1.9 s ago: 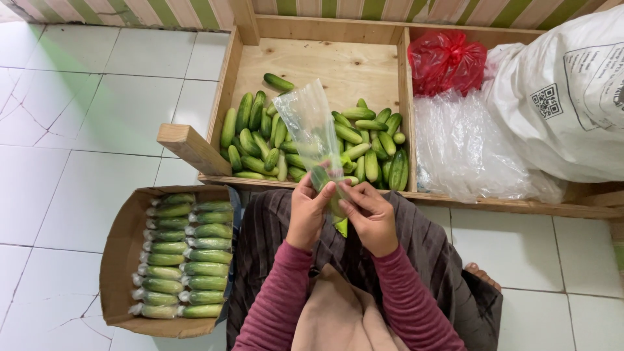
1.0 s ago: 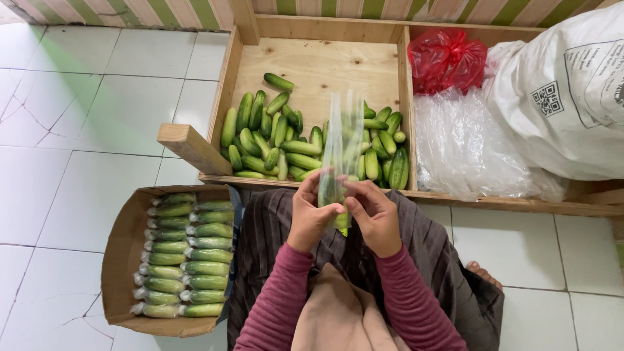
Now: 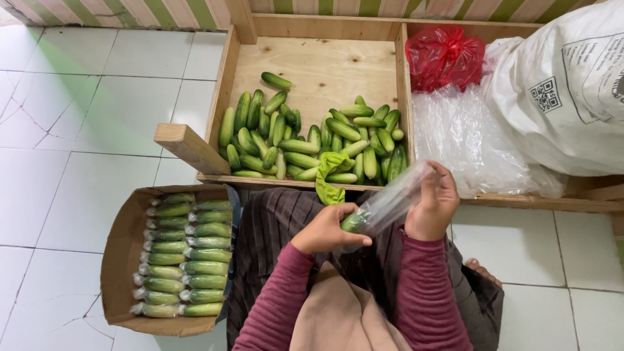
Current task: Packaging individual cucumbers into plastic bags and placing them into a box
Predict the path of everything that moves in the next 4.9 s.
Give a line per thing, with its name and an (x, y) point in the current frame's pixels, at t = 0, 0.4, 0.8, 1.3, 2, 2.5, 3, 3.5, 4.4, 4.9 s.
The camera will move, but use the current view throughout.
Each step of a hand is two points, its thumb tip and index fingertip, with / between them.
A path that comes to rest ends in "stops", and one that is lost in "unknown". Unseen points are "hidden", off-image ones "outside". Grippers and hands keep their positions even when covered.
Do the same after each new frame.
cucumber in a clear plastic bag: (353, 223) (319, 189) (314, 187) (314, 192) (325, 191) (313, 227) (321, 256) (337, 217) (338, 221) (362, 211)
left hand: (370, 242)/(367, 219) (342, 186)/(336, 175) (332, 181)/(326, 171) (298, 179)/(325, 174) (328, 186)/(322, 174) (294, 180)/(309, 191) (356, 211)/(345, 225) (353, 226)/(348, 218) (334, 205)/(331, 197) (331, 173)/(329, 170)
right hand: (427, 168)/(427, 165) (329, 204)/(330, 188) (330, 199)/(327, 188) (316, 211)/(321, 188) (323, 209)/(331, 183) (316, 228)/(314, 217) (348, 203)/(351, 176) (366, 181)/(360, 186) (369, 181)/(368, 176) (347, 190)/(348, 184)

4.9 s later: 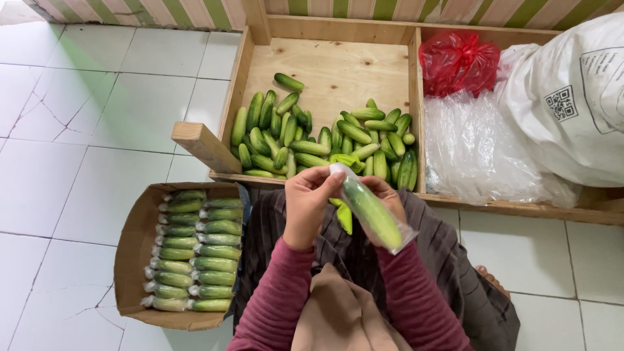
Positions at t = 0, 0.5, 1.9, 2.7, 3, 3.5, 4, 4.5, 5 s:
cucumber in a clear plastic bag: (372, 213) (361, 179) (347, 196) (341, 200) (344, 212) (325, 224) (323, 235) (323, 234) (306, 233)
left hand: (344, 173)/(342, 170) (350, 168)/(345, 168) (358, 192)/(350, 181) (343, 191)/(341, 183) (343, 190)/(343, 183) (338, 192)/(339, 183) (338, 191)/(340, 184) (334, 203)/(339, 180) (316, 211)/(290, 178)
right hand: (358, 191)/(359, 185) (340, 195)/(344, 193) (359, 181)/(358, 183) (347, 192)/(346, 190) (348, 192)/(349, 183) (338, 197)/(339, 184) (341, 196)/(340, 183) (351, 188)/(349, 186) (320, 184)/(310, 188)

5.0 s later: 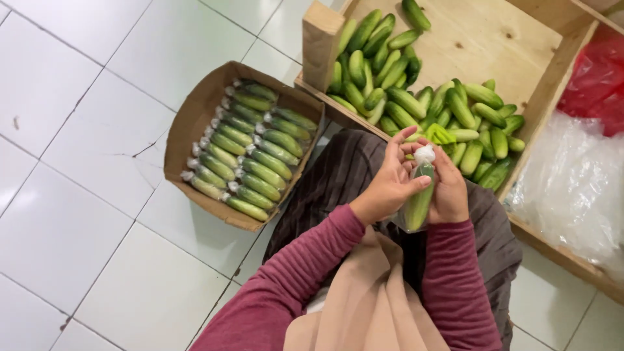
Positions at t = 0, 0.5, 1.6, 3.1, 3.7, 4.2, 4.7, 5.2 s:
cucumber in a clear plastic bag: (419, 195) (327, 150) (291, 130) (296, 129) stops
lime green cloth: (439, 137) (439, 137) (439, 137) (434, 149) (433, 153) (421, 165) (423, 163) (430, 157)
left hand: (430, 177)/(412, 126) (322, 138)/(303, 112) (301, 154)/(298, 139) (301, 153)/(296, 135) (335, 133)/(341, 126) (388, 108)/(387, 100) (386, 93)/(378, 88) (395, 89)/(385, 82)
right hand: (438, 148)/(423, 147) (325, 160)/(326, 140) (302, 128)/(302, 125) (396, 156)/(410, 141) (406, 165)/(423, 152) (417, 174)/(424, 160) (415, 163)/(422, 152) (430, 155)/(432, 150)

